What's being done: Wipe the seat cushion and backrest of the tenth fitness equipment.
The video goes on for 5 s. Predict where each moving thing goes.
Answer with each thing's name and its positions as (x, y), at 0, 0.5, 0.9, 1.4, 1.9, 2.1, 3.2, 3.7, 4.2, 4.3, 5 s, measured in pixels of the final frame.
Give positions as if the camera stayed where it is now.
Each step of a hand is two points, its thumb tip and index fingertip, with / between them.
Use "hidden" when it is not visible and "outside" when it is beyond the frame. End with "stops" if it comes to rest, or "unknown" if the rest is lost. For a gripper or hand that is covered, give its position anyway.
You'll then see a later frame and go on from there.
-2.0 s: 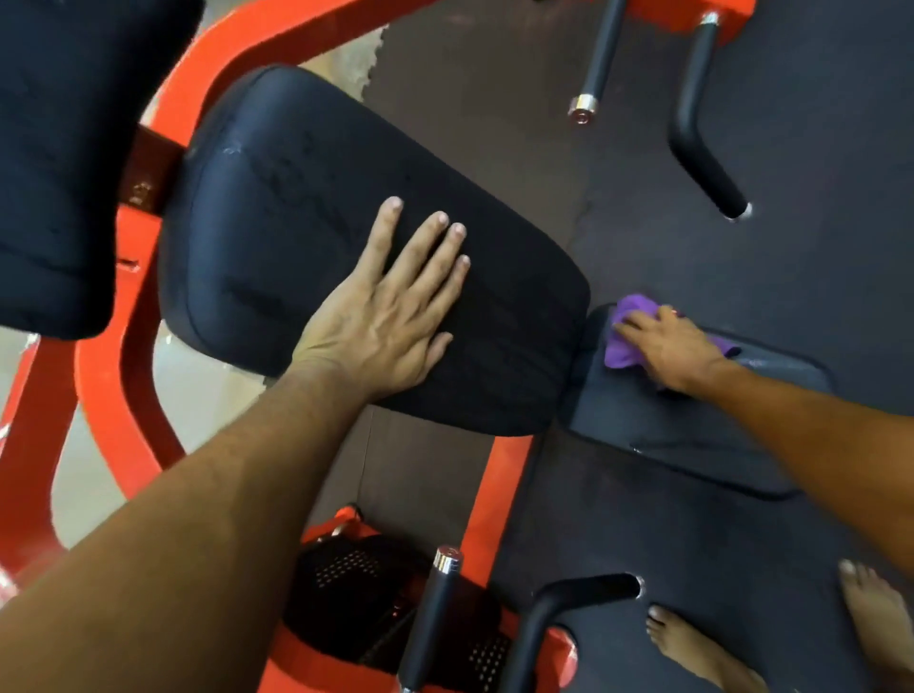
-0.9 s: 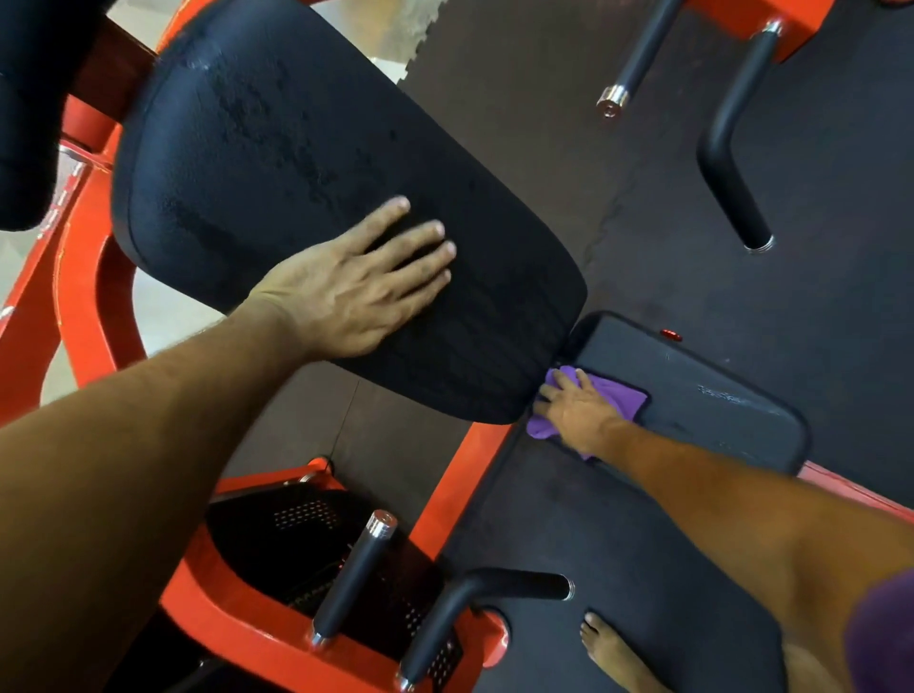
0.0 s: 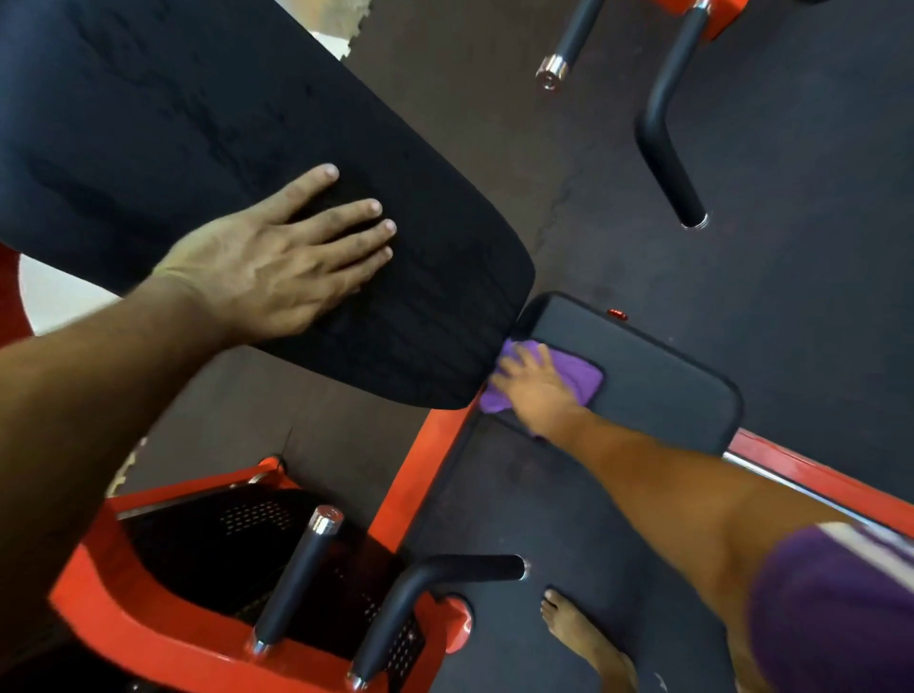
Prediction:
purple cleaning cloth: (543, 380) (674, 396) (669, 469) (558, 295) (681, 350) (562, 311) (643, 508) (518, 434) (532, 460) (547, 465) (473, 417)
left hand: (342, 294)/(396, 246) (344, 296)/(397, 245) (380, 303)/(414, 216) (394, 294)/(411, 215) (399, 294)/(421, 222) (392, 307)/(427, 247) (395, 322)/(441, 266) (393, 320)/(431, 266) stops
right hand: (535, 412)/(504, 374) (655, 421)/(628, 382) (669, 516)/(618, 459) (542, 293)/(551, 290) (641, 330)/(650, 333) (543, 300)/(540, 306) (668, 479)/(693, 491) (536, 423)/(536, 444) (548, 433)/(552, 441) (571, 443)/(575, 454) (493, 399)/(492, 403)

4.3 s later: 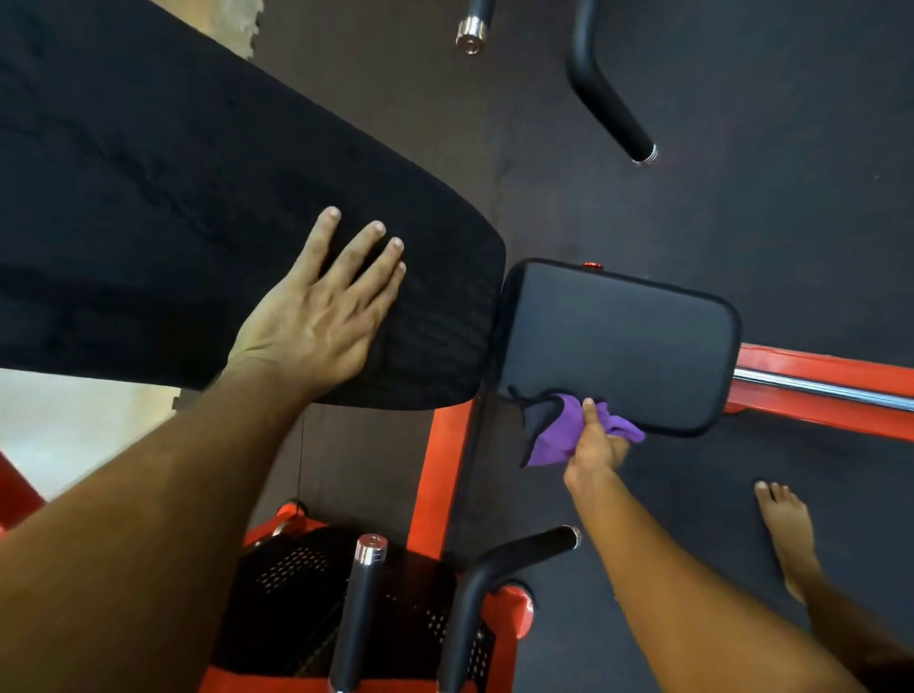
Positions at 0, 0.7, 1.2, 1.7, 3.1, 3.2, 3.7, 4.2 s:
purple cleaning cloth: (570, 430) (484, 404) (606, 417) hidden hidden hidden hidden hidden
right hand: (587, 402)/(593, 412) (500, 381)/(499, 385) (585, 408)/(578, 386) unknown

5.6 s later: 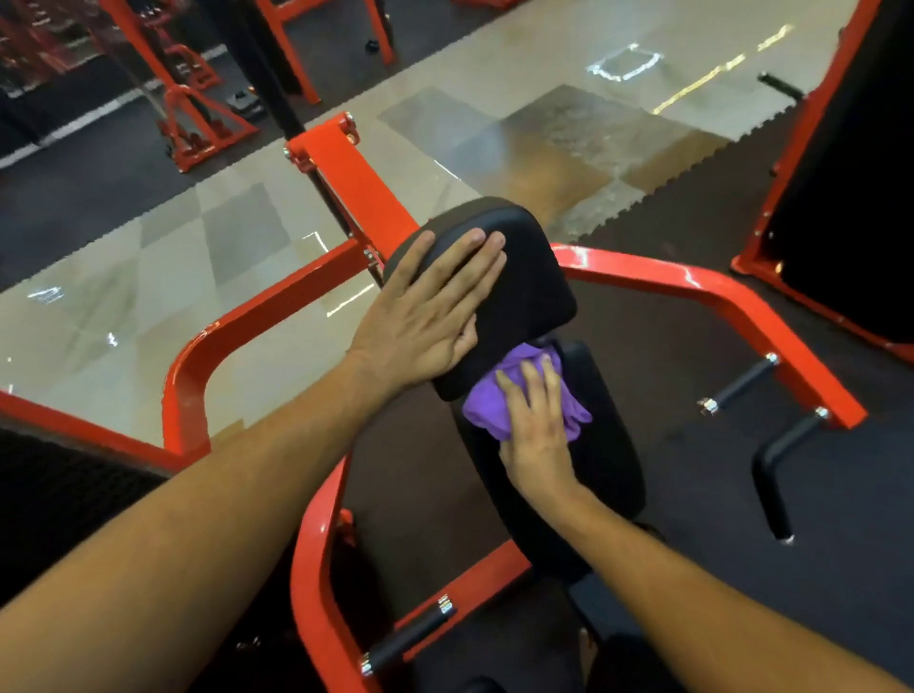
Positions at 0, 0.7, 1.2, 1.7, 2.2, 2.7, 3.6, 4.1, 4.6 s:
purple cleaning cloth: (523, 393) (594, 446) (524, 453) (514, 476) (498, 531) (524, 473) (570, 508) (481, 526) (497, 515)
left hand: (473, 312)/(501, 251) (483, 346)/(510, 288) (480, 353)/(515, 305) (478, 352)/(513, 302) (481, 354)/(518, 305) (556, 401)/(580, 373) (561, 419)/(584, 385) (546, 451)/(561, 425) (541, 430)/(556, 413)
right hand: (523, 437)/(505, 381) (604, 420)/(619, 403) (518, 437)/(556, 421) (508, 455)/(544, 442) (507, 510)/(520, 482) (534, 448)/(563, 436) (587, 482)/(597, 487) (529, 524)/(524, 532) (532, 522)/(525, 514)

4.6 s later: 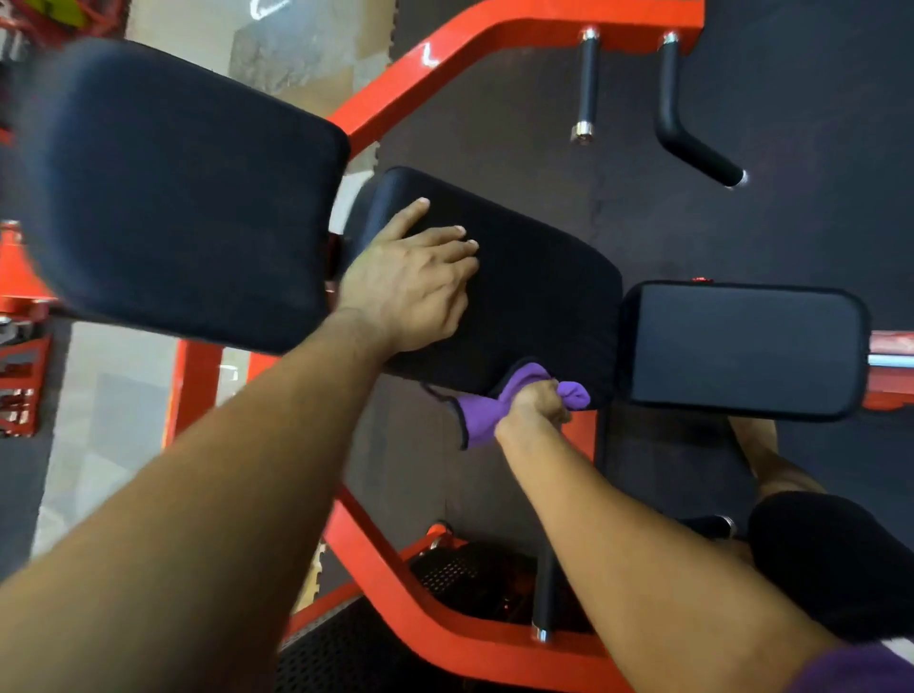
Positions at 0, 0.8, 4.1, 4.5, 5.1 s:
purple cleaning cloth: (511, 404) (461, 350) hidden (556, 426) (530, 448)
left hand: (453, 290)/(454, 264) (301, 296)/(268, 220) unknown
right hand: (542, 377)/(533, 379) (463, 415)/(445, 388) unknown

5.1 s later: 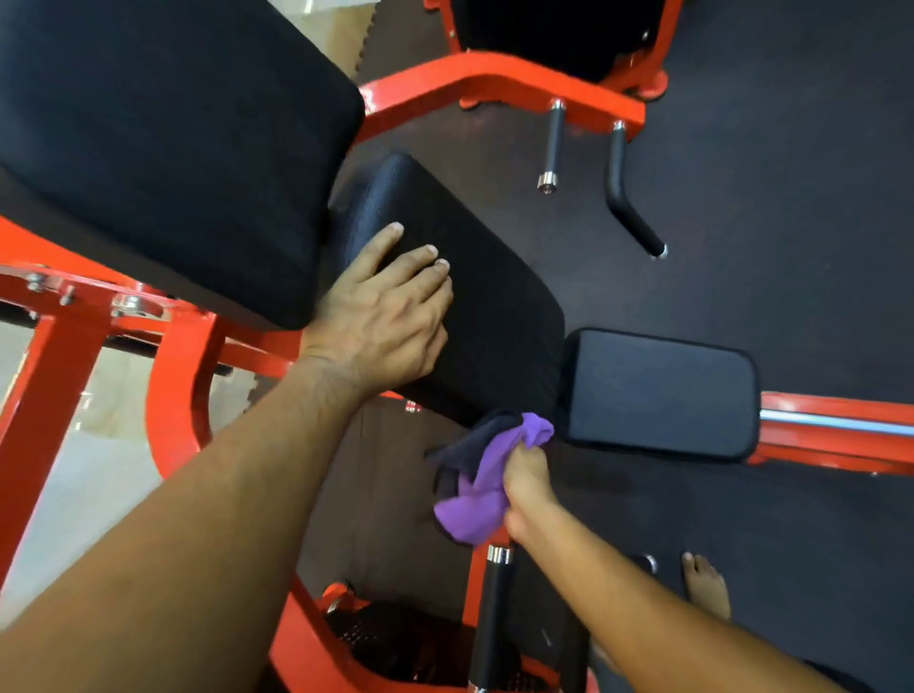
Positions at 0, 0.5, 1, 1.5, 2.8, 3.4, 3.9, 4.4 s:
purple cleaning cloth: (487, 472) (548, 115) (481, 201) (501, 204) (481, 179) (625, 165) (861, 51) outside
left hand: (435, 312)/(433, 271) (431, 292)/(426, 237) (418, 283)/(416, 210) (420, 282)/(416, 208) (204, 126)/outside (444, 227)/(408, 146) (758, 95)/(701, 49) (765, 34)/(741, 40)
right hand: (501, 434)/(502, 439) (465, 99)/(471, 136) (448, 175)/(435, 196) (465, 176)/(447, 188) (453, 137)/(418, 147) (621, 94)/(588, 112) outside outside

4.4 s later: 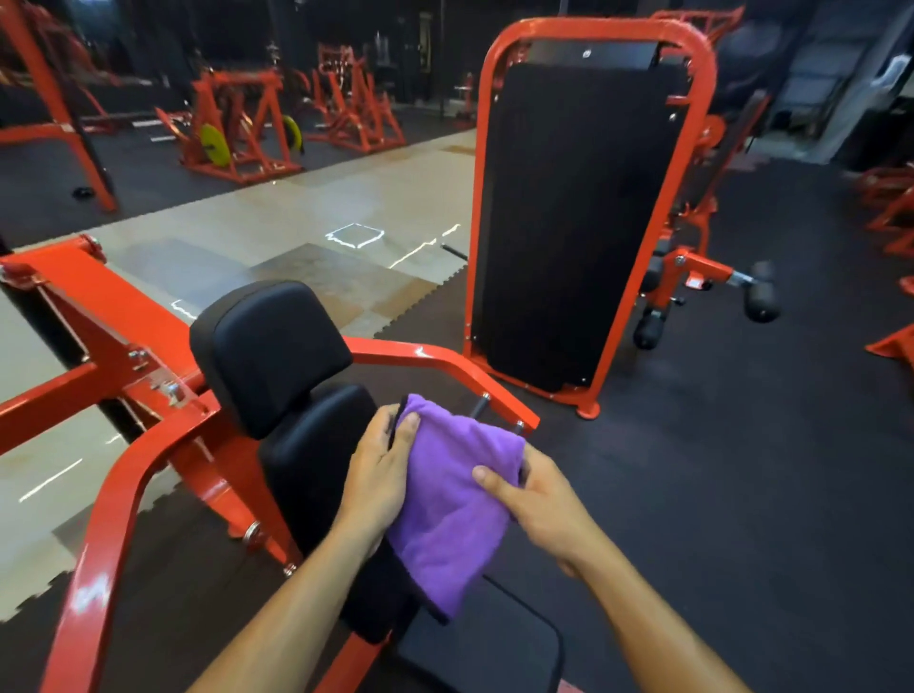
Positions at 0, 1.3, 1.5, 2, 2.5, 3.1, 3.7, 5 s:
purple cleaning cloth: (450, 500) (368, 666) (397, 666) (404, 619) (411, 621) (397, 419) (373, 524) (416, 425)
left hand: (416, 414)/(423, 412) (374, 623)/(350, 615) (347, 621)/(327, 625) (357, 572)/(331, 551) (388, 558)/(404, 548) (356, 474)/(358, 426) (327, 496)/(356, 496) (369, 435)/(375, 415)
right hand: (479, 466)/(474, 436) (422, 578)/(386, 551) (409, 595)/(403, 584) (452, 544)/(446, 537) (434, 618)/(424, 601) (445, 457)/(420, 452) (447, 489)/(436, 477) (406, 419)/(414, 419)

